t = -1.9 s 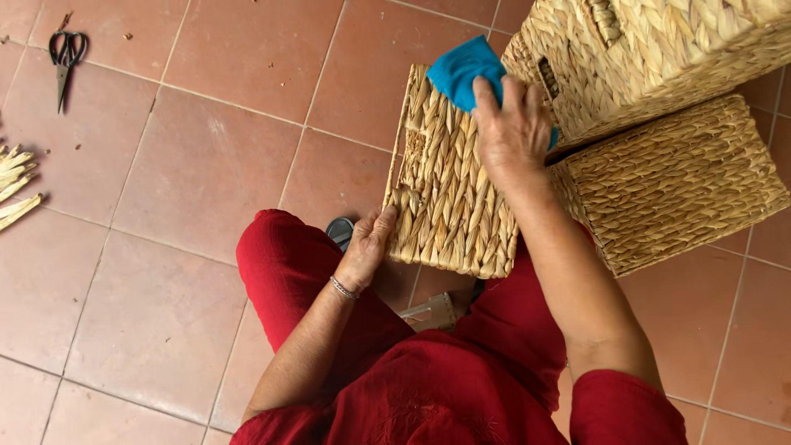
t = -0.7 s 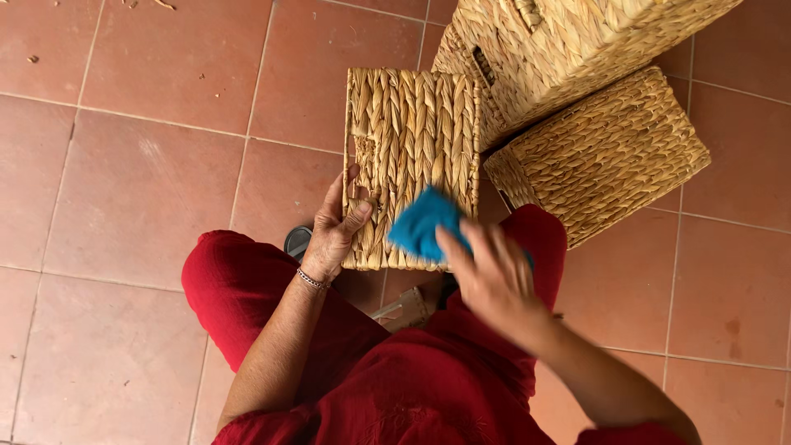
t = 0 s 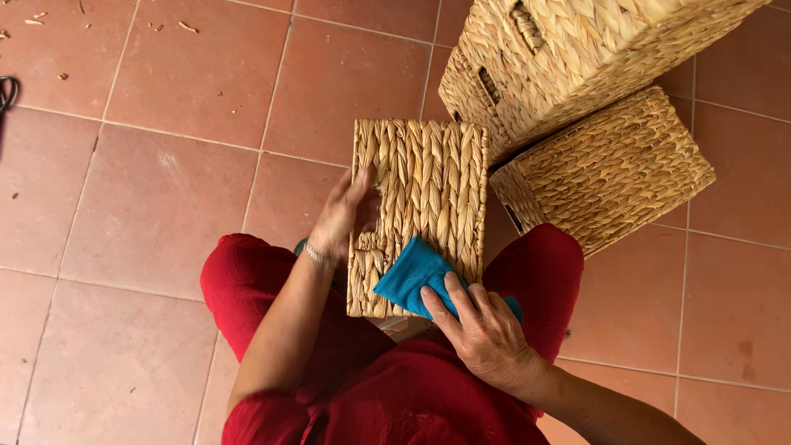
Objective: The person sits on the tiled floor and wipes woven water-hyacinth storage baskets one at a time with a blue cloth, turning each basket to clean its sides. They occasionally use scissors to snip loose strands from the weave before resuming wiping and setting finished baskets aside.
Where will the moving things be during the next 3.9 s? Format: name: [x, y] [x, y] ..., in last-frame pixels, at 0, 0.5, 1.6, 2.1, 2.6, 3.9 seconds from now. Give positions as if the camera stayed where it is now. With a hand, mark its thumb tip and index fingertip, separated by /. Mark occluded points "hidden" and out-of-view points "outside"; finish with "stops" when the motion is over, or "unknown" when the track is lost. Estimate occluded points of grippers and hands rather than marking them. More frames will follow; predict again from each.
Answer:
small woven water-hyacinth basket: [418, 213] [436, 245] [402, 158] [397, 159] stops
blue cloth: [423, 282] [434, 132] [388, 250] [385, 141] [384, 116] [392, 164]
left hand: [363, 175]/[371, 177] [379, 169]/[395, 165] [353, 223]/[370, 232] [333, 209]/[357, 217] [344, 210]/[362, 223] [353, 210]/[367, 217]
right hand: [449, 313]/[426, 288] [453, 155]/[452, 130] [398, 271]/[377, 244] [378, 170]/[374, 130] [392, 118]/[380, 96] [405, 170]/[392, 150]

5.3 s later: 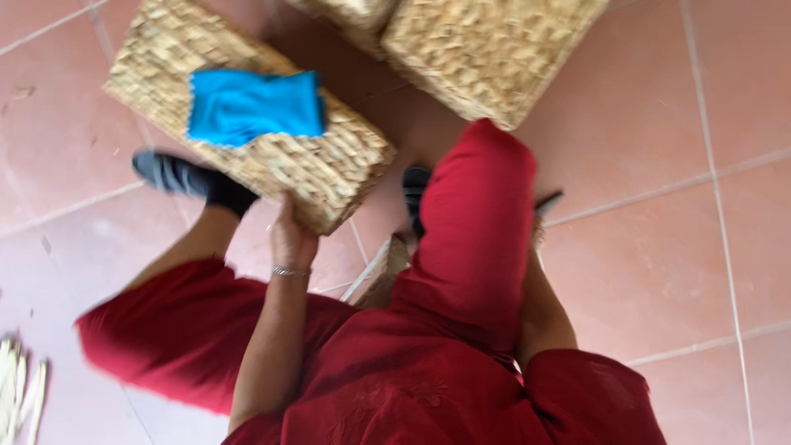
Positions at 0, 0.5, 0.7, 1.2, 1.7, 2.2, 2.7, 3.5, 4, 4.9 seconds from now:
large dark metal scissors: [544, 206] [628, 164] [493, 132] [325, 182] [334, 181] [361, 184] [355, 201] [356, 203] [358, 171] [339, 153]
left hand: [281, 189]/[298, 173] [280, 199]/[279, 204] [259, 172]/[257, 162] [275, 172]/[273, 158] [267, 170]/[268, 154] [305, 187]/[305, 185] [311, 194]/[311, 184] [281, 165]/[287, 160] [307, 196]/[310, 181] [268, 154]/[293, 141]
right hand: [489, 175]/[512, 172] [588, 145]/[613, 120] [465, 161]/[479, 114] [344, 206]/[314, 163] [344, 202]/[324, 160] [367, 211]/[356, 165] [370, 225]/[346, 183] [369, 221]/[348, 182] [356, 200]/[352, 146] [347, 180]/[325, 135]

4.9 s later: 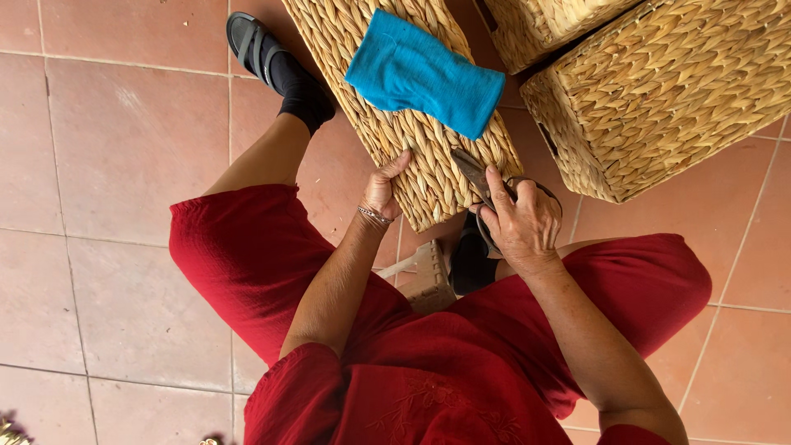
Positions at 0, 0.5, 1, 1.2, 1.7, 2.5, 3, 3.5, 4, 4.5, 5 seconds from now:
small woven water-hyacinth basket: [405, 99] [403, 97] [403, 96] [404, 95] [404, 95] [407, 90] [397, 75] [398, 73] [395, 71] [393, 68] [388, 63]
large dark metal scissors: [486, 185] [485, 184] [481, 183] [481, 183] [478, 181] [482, 185] [437, 127] [430, 126] [418, 126] [423, 135] [398, 113]
left hand: [406, 148]/[427, 142] [405, 151]/[423, 141] [408, 160]/[426, 145] [408, 159]/[426, 145] [406, 154]/[425, 142] [386, 125]/[406, 115] [386, 108]/[396, 99] [379, 98]/[381, 91] [378, 98]/[381, 92] [344, 91]/[362, 89] [349, 87]/[359, 92]
right hand: [474, 210]/[489, 167] [476, 211]/[490, 167] [476, 211]/[487, 167] [471, 209]/[485, 165] [470, 208]/[486, 159] [472, 207]/[487, 159] [441, 150]/[440, 100] [436, 161]/[428, 110] [426, 158]/[423, 105] [422, 163]/[428, 112] [412, 151]/[396, 98]

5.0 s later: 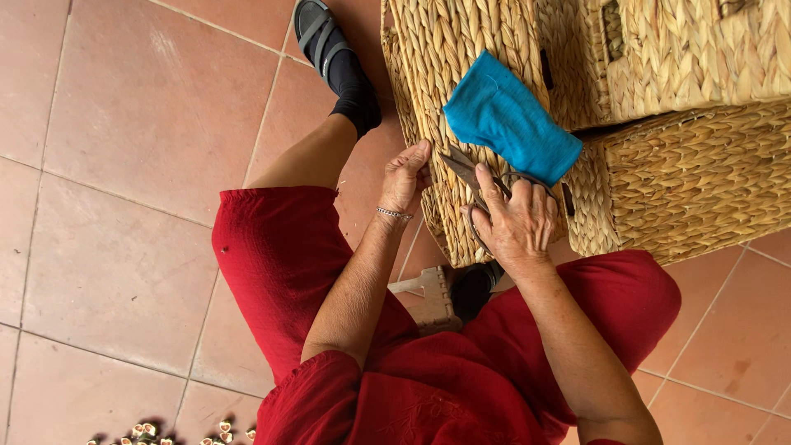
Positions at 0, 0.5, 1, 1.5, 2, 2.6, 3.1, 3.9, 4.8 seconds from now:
small woven water-hyacinth basket: [470, 126] [465, 118] [463, 108] [461, 101] [464, 109] [453, 133] [426, 150] [445, 154] [460, 133]
blue cloth: [509, 121] [509, 121] [509, 121] [509, 121] [509, 121] [509, 121] [509, 121] [509, 121] [425, 211]
large dark metal scissors: [480, 183] [471, 176] [460, 157] [464, 149] [455, 161] [685, 232] [624, 322] [641, 359] [641, 359]
left hand: [427, 137]/[436, 144] [424, 132]/[435, 137] [422, 105]/[434, 94] [418, 102]/[431, 91] [415, 104]/[428, 96] [433, 182]/[439, 174] [391, 183]/[392, 171] [387, 208]/[394, 204] [379, 193]/[401, 208]
right hand: [471, 211]/[477, 166] [466, 201]/[471, 162] [453, 176]/[464, 136] [447, 153]/[462, 138] [437, 170]/[449, 159] [675, 227]/[703, 212] [622, 314]/[660, 322] [595, 256]/[633, 241] [433, 239]/[417, 234]

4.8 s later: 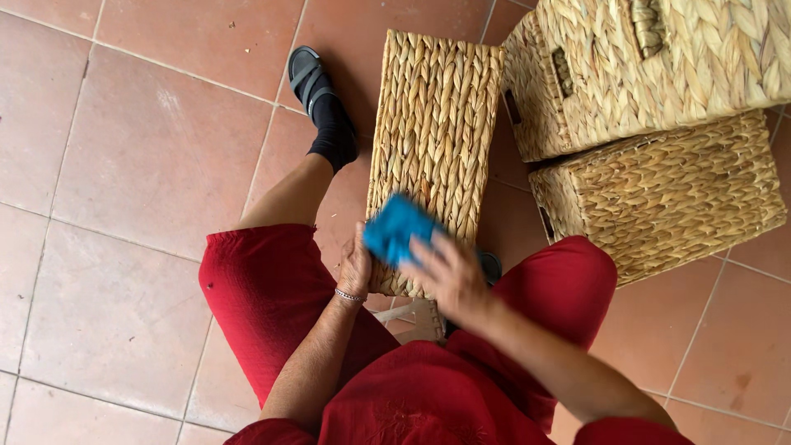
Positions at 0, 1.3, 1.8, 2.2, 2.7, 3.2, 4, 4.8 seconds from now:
small woven water-hyacinth basket: [433, 161] [433, 163] [434, 158] [427, 165] [432, 167] [432, 167] [466, 119] [446, 195]
blue cloth: [403, 232] [446, 74] [414, 272] [451, 53] [400, 215] [493, 83] [523, 219] [455, 208]
left hand: [360, 218]/[383, 232] [373, 226]/[384, 230] [365, 223]/[383, 228] [365, 219]/[378, 220] [356, 224]/[375, 236] [374, 145]/[368, 130] [360, 176]/[395, 169] [396, 245]/[409, 232]
right hand: [408, 257]/[391, 251] [461, 83]/[445, 53] [438, 284]/[412, 277] [476, 94]/[452, 36] [423, 223]/[401, 218] [492, 87]/[514, 60] [531, 200]/[545, 168] [452, 257]/[448, 217]

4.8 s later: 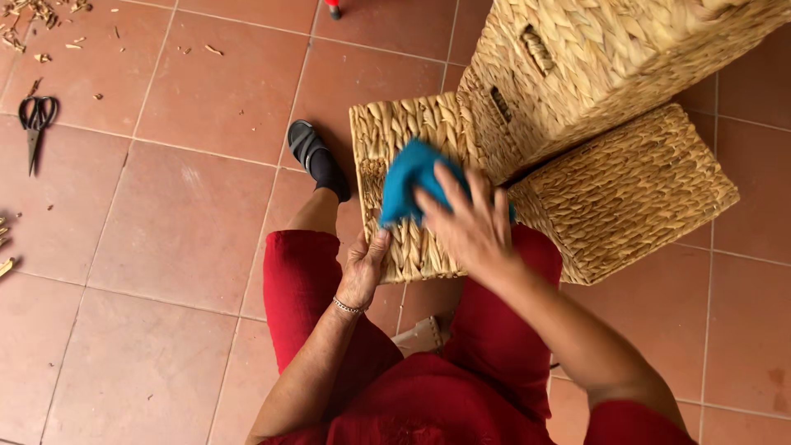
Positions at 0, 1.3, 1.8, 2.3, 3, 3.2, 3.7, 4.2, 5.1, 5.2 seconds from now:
blue cloth: [420, 183] [414, 256] [408, 106] [427, 242] [437, 154] [437, 154] [437, 154] [437, 154] [420, 151] [416, 150]
left hand: [381, 231]/[393, 223] [358, 226]/[390, 240] [369, 227]/[390, 238] [379, 216]/[384, 210] [386, 214]/[393, 214] [378, 206]/[394, 208] [384, 206]/[395, 212] [391, 210]/[399, 218] [394, 222]/[402, 216] [398, 233]/[393, 212]
right hand: [426, 227]/[416, 193] [447, 285]/[415, 267] [419, 130]/[410, 96] [444, 268]/[442, 246] [395, 223]/[405, 213] [399, 218]/[409, 220] [390, 235]/[416, 225] [396, 226]/[413, 234] [425, 176]/[437, 142] [419, 167]/[423, 127]

